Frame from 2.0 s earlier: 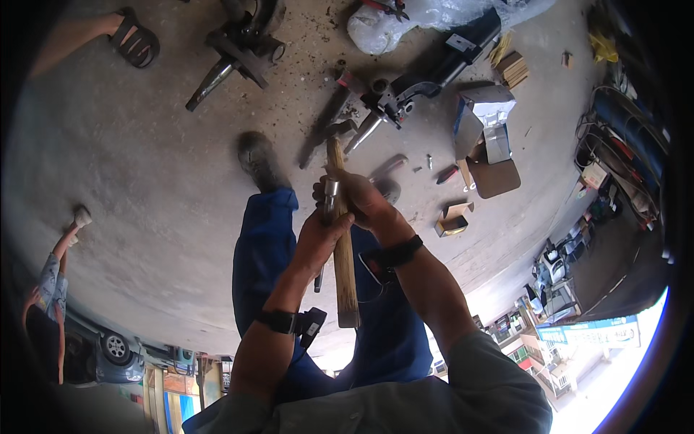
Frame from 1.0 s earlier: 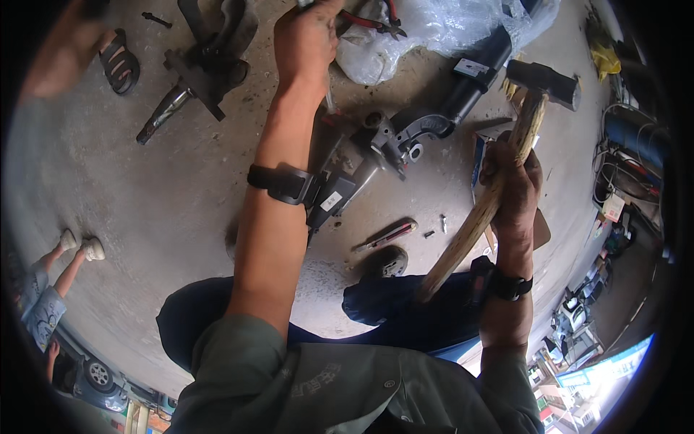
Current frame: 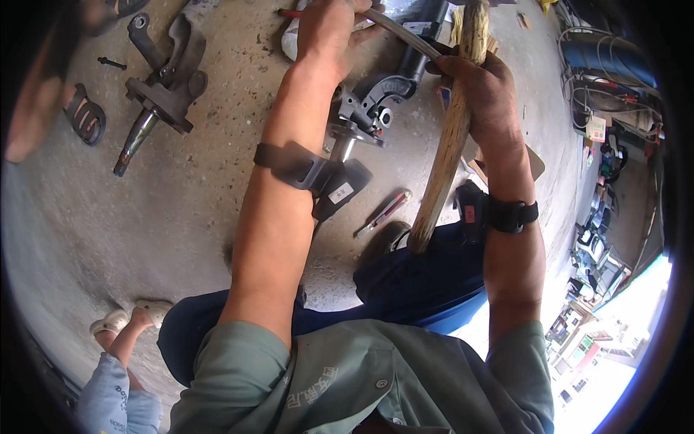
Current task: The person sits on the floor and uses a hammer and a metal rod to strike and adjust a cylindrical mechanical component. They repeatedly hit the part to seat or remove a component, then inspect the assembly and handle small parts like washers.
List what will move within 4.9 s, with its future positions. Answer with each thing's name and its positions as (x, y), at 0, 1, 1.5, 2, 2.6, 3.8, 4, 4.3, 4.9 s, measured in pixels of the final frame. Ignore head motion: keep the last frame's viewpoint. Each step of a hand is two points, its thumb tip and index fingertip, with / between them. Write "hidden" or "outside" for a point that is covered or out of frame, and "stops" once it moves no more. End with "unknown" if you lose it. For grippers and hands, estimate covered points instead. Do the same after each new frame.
wooden-handled sledgehammer: (462, 103) (511, 94) (494, 36) outside outside hidden hidden hidden outside
chrome socket extension rod: (396, 29) (418, 58) (266, 54) (285, 51) (286, 51) (310, 42) (298, 49) (312, 49) (313, 57)
left hand: outside (452, 73)/(445, 67) (254, 16)/(260, 39) (278, 15)/(280, 39) (298, 20)/(299, 28) (318, 16)/(318, 24) (306, 22)/(309, 31) (320, 25)/(322, 32) (321, 30)/(321, 37)
right hand: (448, 57)/(442, 59) (496, 70)/(491, 59) (466, 38)/(469, 44) outside outside outside outside outside outside

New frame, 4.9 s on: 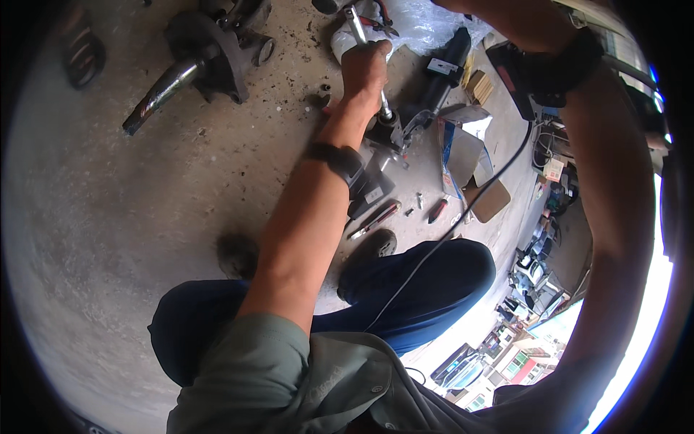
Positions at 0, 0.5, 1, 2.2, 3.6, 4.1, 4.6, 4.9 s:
wooden-handled sledgehammer: (418, 2) hidden hidden hidden (334, 8) hidden hidden hidden
chrome socket extension rod: (370, 62) (377, 63) (369, 64) (371, 66) (359, 68) (363, 72) (382, 85) (386, 92)
left hand: (387, 41)/(385, 47) (400, 49)/(396, 56) (390, 45)/(390, 56) (391, 52)/(387, 58) (382, 57)/(385, 66) (404, 77)/(403, 87) (400, 70)/(391, 81) (397, 75)/(391, 85)

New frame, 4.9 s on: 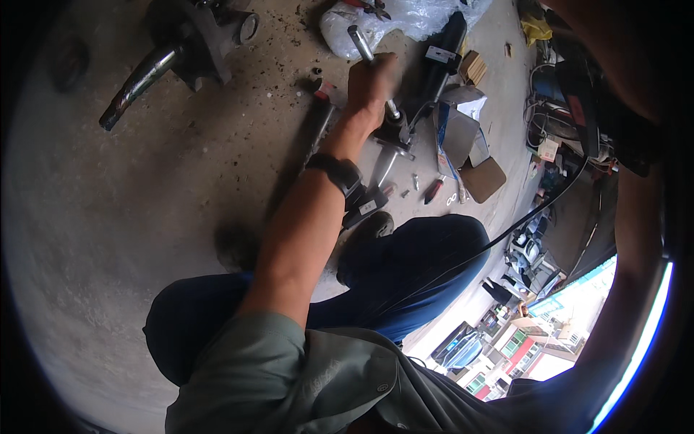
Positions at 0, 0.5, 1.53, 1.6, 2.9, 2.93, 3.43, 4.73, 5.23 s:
wooden-handled sledgehammer: hidden hidden (429, 18) (438, 16) hidden hidden hidden outside hidden
chrome socket extension rod: (375, 73) (370, 70) (370, 91) (377, 92) (392, 91) (361, 72) (389, 94) (387, 87) (397, 103)
left hand: (387, 54)/(381, 65) (391, 59)/(385, 72) (376, 55)/(371, 67) (383, 57)/(376, 70) (395, 66)/(389, 80) (382, 58)/(376, 73) (408, 81)/(399, 95) (407, 77)/(397, 91) (417, 91)/(406, 105)
right hand: outside outside (431, 19)/(424, 5) outside outside outside (501, 14)/outside (484, 23)/outside (485, 15)/outside

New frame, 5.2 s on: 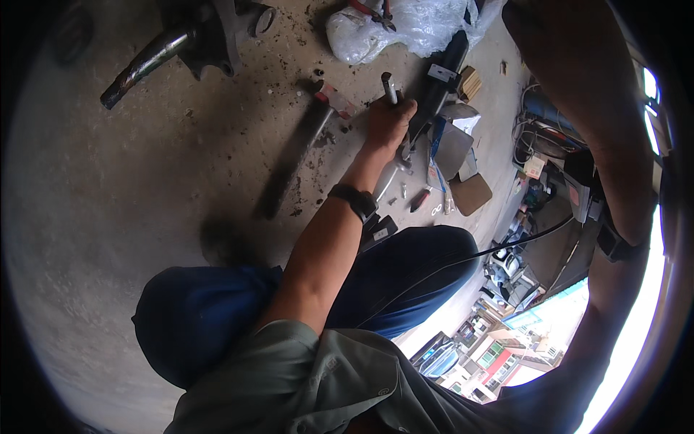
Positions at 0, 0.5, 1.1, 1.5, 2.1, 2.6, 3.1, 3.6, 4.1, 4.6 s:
wooden-handled sledgehammer: hidden hidden (467, 81) (458, 88) hidden hidden hidden (460, 54) (462, 107) (462, 115)
chrome socket extension rod: (395, 111) (384, 98) (394, 113) (392, 108) (390, 110) (399, 119) (393, 110) (383, 108) (396, 116) (402, 123)
left hand: (415, 101)/(403, 113) (405, 95)/(394, 105) (396, 88)/(388, 99) (410, 99)/(401, 108) (413, 109)/(403, 118) (420, 119)/(411, 127) (412, 109)/(402, 118) (403, 102)/(393, 112) (415, 111)/(405, 119) (421, 119)/(412, 127)
right hand: (494, 37)/(486, 16) outside (464, 63)/(454, 39) (468, 89)/(452, 66) (522, 47)/(520, 9) (518, 50)/(512, 14) (488, 61)/(487, 28) (466, 68)/(461, 34) (470, 114)/(464, 90) (473, 126)/(467, 103)

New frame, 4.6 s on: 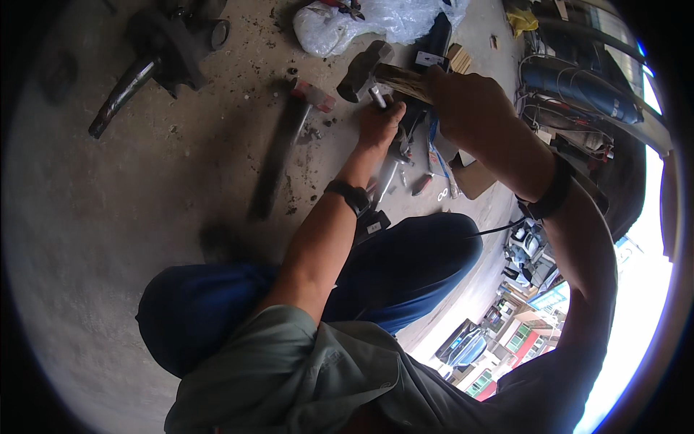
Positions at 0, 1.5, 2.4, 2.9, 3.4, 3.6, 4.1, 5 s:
wooden-handled sledgehammer: (436, 91) (423, 44) (412, 30) (479, 113) (424, 223) (403, 223) (418, 223) (418, 223)
chrome socket extension rod: (385, 111) (381, 104) (368, 104) (366, 110) (372, 99) (361, 96) (350, 98) (381, 74)
black axle with steering knuckle: (415, 115) (415, 115) (415, 115) (415, 115) (415, 115) (415, 115) (415, 115) (399, 112)
left hand: (404, 104)/(396, 113) (401, 104)/(391, 114) (388, 97)/(378, 107) (390, 99)/(380, 110) (382, 74)/(373, 97) (367, 67)/(364, 88) (349, 71)/(358, 91) outside/(392, 39)
right hand: (451, 101)/(439, 78) (443, 60)/(422, 32) (437, 82)/(423, 49) (481, 123)/(484, 106) (423, 233)/(425, 231) (401, 231)/(403, 230) (457, 198)/(454, 190) (367, 169)/(363, 176)

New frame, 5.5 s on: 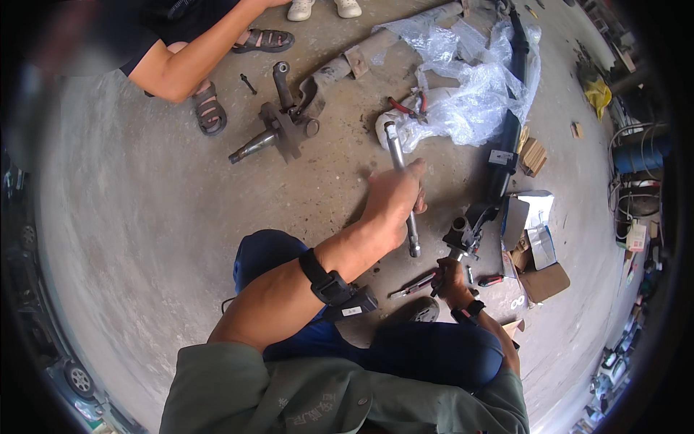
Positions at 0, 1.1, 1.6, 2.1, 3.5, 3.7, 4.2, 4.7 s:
wooden-handled sledgehammer: (470, 313) (470, 313) (470, 313) (470, 313) (470, 313) (470, 317) (469, 325) (485, 334)
chrome socket extension rod: (403, 189) (374, 155) (367, 150) (367, 170) (501, 284) (502, 281) (497, 270) (493, 258)
black axle with steering knuckle: (488, 204) (453, 188) (457, 189) (463, 202) (479, 215) stops
large open cardboard box: (531, 244) (531, 244) (531, 244) (531, 244) (531, 244) (538, 242) (555, 247) (555, 247)
left hand: (421, 162)/(417, 182) (375, 106)/(378, 118) (382, 111)/(373, 134) (378, 126)/(365, 150) (504, 297)/(508, 289) (504, 292)/(508, 285) (503, 280)/(505, 272) (499, 264)/(496, 258)
right hand: (440, 259)/(443, 265) (424, 248)/(428, 257) (425, 245)/(426, 261) (421, 261)/(422, 265) (491, 279)/(490, 273) (506, 247)/(500, 242) (454, 323)/(469, 309) (488, 322)/(488, 319)

